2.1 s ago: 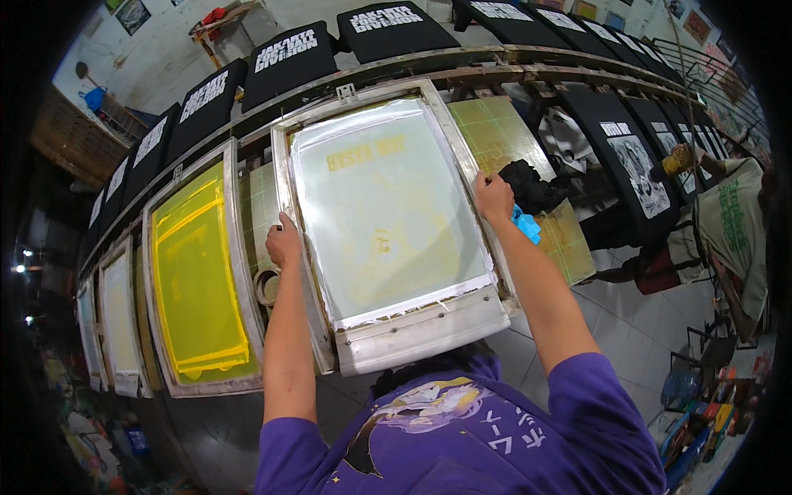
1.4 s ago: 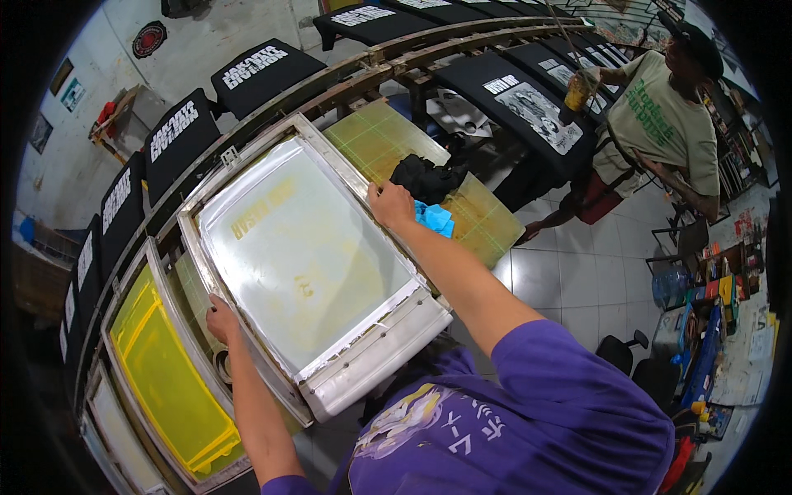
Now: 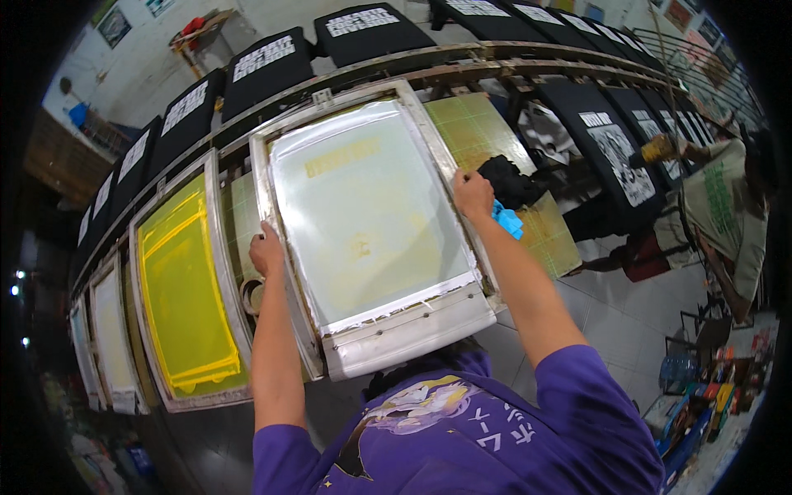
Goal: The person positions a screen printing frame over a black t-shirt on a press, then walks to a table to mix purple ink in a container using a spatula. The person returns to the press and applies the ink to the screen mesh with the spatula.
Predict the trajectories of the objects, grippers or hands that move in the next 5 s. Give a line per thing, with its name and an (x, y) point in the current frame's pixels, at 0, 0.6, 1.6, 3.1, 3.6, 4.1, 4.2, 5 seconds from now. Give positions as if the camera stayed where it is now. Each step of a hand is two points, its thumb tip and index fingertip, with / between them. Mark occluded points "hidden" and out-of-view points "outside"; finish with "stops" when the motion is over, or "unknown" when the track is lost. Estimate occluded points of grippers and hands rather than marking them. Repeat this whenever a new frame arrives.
left hand: (264, 221)/(264, 237) (265, 221)/(266, 238) (264, 221)/(265, 237) (258, 221)/(255, 220) (370, 261)/(358, 252) (571, 334)/(563, 334) (575, 333)/(568, 334) (662, 297)/(657, 295)
right hand: (460, 170)/(466, 179) (462, 169)/(468, 178) (461, 170)/(468, 180) (466, 175)/(468, 180) (579, 388)/(579, 388) (642, 400)/(637, 401) (650, 396)/(647, 397) (683, 377)/(679, 383)

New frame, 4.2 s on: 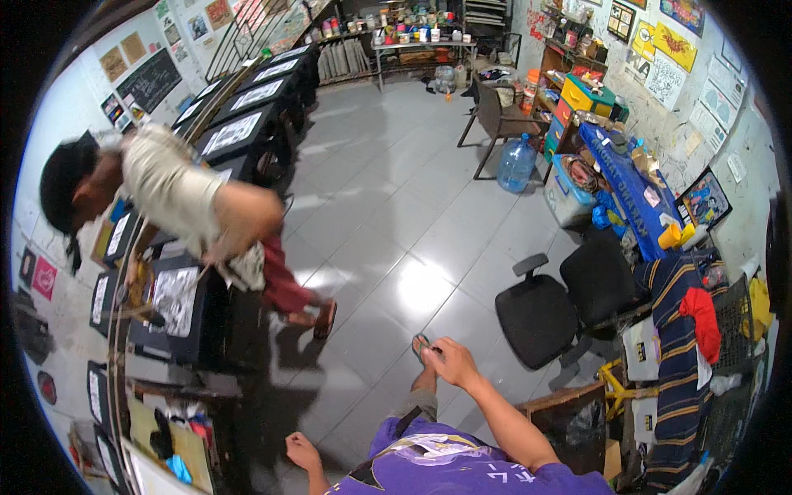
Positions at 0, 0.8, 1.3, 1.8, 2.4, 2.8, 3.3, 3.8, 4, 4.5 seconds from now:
white tub of pale purple ink: (436, 35) (436, 35) (436, 35) (436, 35) (436, 35) (436, 35) (436, 35) (432, 35) (430, 29) (398, 19)
ink-coated orange spatula: hidden hidden (429, 26) (429, 26) (429, 26) (429, 26) (429, 26) (433, 29) (435, 36) (405, 16)
left hand: (298, 432)/(299, 436) (375, 222)/(370, 229) (360, 187)/(354, 192) (374, 102)/(371, 105) (394, 75)/(390, 79) (409, 54)/(405, 56) (429, 45)/(422, 46) (437, 44)/(429, 44) (435, 38)/(428, 37) (404, 31)/(391, 31)
right hand: (428, 353)/(435, 350) (494, 201)/(502, 207) (431, 97)/(435, 98) (443, 74)/(447, 76) (435, 40)/(437, 41) (434, 29)/(436, 28) (433, 28)/(431, 27) (436, 31)/(434, 30) (438, 22)/(436, 22) (416, 17)/(412, 16)

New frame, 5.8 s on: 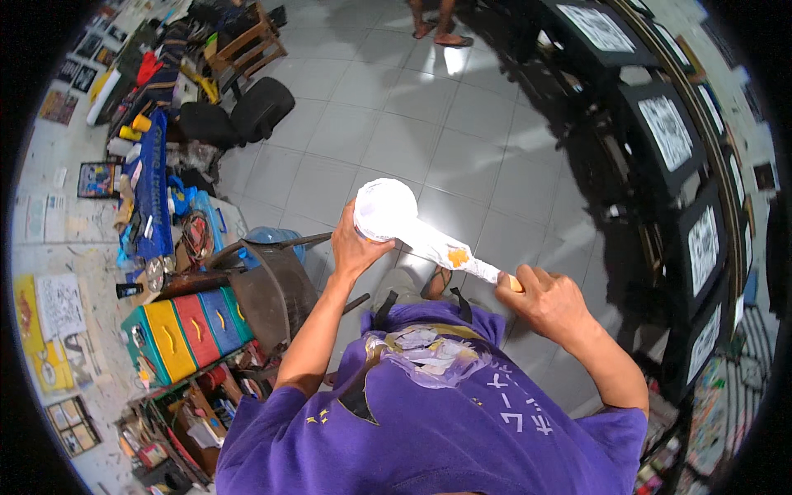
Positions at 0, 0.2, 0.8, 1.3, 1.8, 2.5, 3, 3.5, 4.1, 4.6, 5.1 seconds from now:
white tub of pale purple ink: (385, 210) (359, 168) (282, 39) outside outside outside outside outside outside stops
ink-coated orange spatula: (448, 252) (426, 187) (293, 28) outside outside outside outside outside outside stops
left hand: (391, 240)/(360, 199) (376, 202)/(341, 170) (313, 61)/(281, 56) (287, 10)/(260, 9) outside outside outside outside outside stops
right hand: (519, 292)/(508, 282) (506, 217)/(490, 206) (322, 37)/(326, 47) outside outside outside outside outside outside stops

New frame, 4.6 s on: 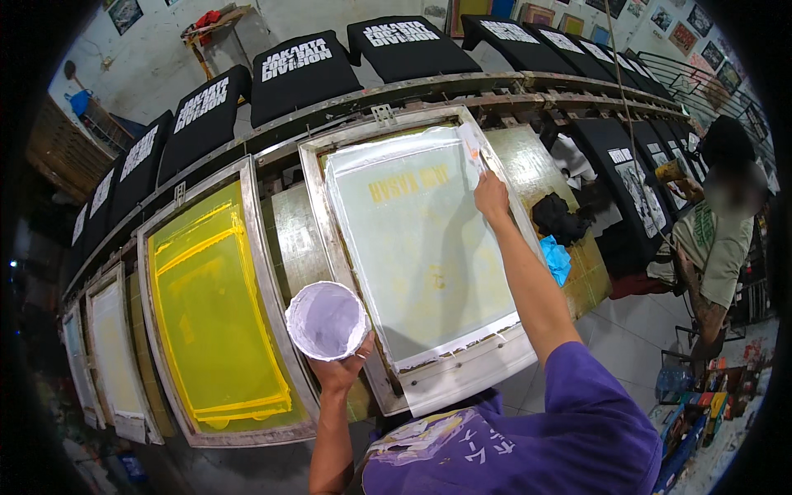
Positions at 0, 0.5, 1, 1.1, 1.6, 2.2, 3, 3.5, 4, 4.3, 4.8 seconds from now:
white tub of pale purple ink: (328, 322) (328, 329) (324, 333) (329, 322) (358, 215) (348, 174) (326, 201) (319, 264) (311, 275) (316, 266) (340, 191)
ink-coated orange spatula: (474, 153) (440, 160) (396, 169) (395, 165) (400, 133) (389, 167) (439, 158) (382, 170) (358, 180) (356, 184) (366, 148)
left hand: (370, 340)/(330, 315) (369, 344)/(332, 322) (363, 349)/(320, 326) (364, 343)/(315, 319) (378, 247)/(332, 223) (370, 201)/(323, 181) (359, 224)/(309, 210) (356, 283)/(303, 269) (348, 293)/(294, 283) (349, 286)/(297, 275) (366, 218)/(320, 202)
right hand: (482, 176)/(485, 179) (452, 180)/(454, 186) (406, 182)/(404, 192) (407, 180)/(406, 187) (426, 152)/(425, 165) (461, 200)/(448, 180) (458, 180)/(462, 190) (398, 188)/(403, 197) (371, 199)/(374, 212) (370, 194)/(373, 200) (416, 169)/(420, 184)

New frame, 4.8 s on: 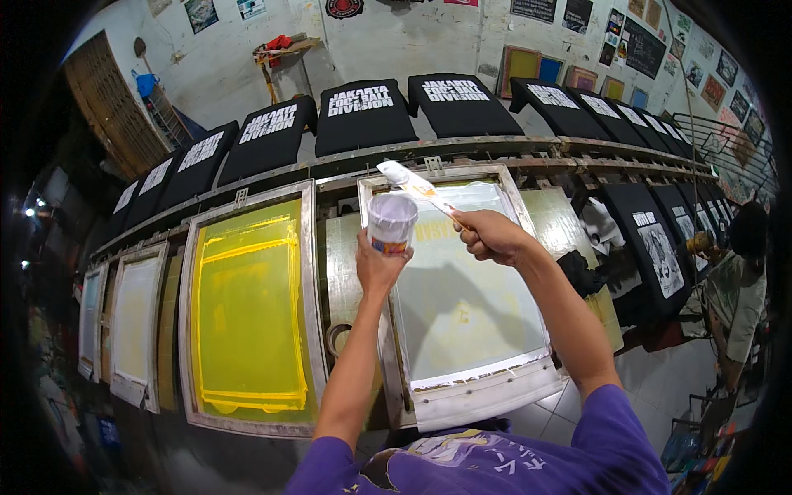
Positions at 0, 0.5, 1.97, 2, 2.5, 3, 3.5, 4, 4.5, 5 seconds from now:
white tub of pale purple ink: (392, 224) (380, 213) (361, 302) (362, 301) (384, 303) (431, 335) (570, 428) (662, 461) (670, 463) (713, 431)
ink-coated orange spatula: (421, 189) (438, 225) (426, 237) (426, 238) (435, 262) (510, 378) (629, 450) (661, 493) hidden hidden
left hand: (410, 251)/(373, 231) (400, 238)/(357, 215) (395, 325)/(343, 311) (395, 325)/(344, 311) (406, 326)/(361, 307) (457, 366)/(406, 333) (566, 452)/(562, 421) (648, 478)/(666, 454) (661, 473)/(681, 447) (708, 428)/(723, 417)
right hand: (459, 213)/(461, 225) (503, 254)/(495, 236) (451, 248)/(457, 256) (450, 249)/(457, 260) (486, 280)/(491, 293) (573, 401)/(570, 384) (627, 494)/(618, 494) outside unknown

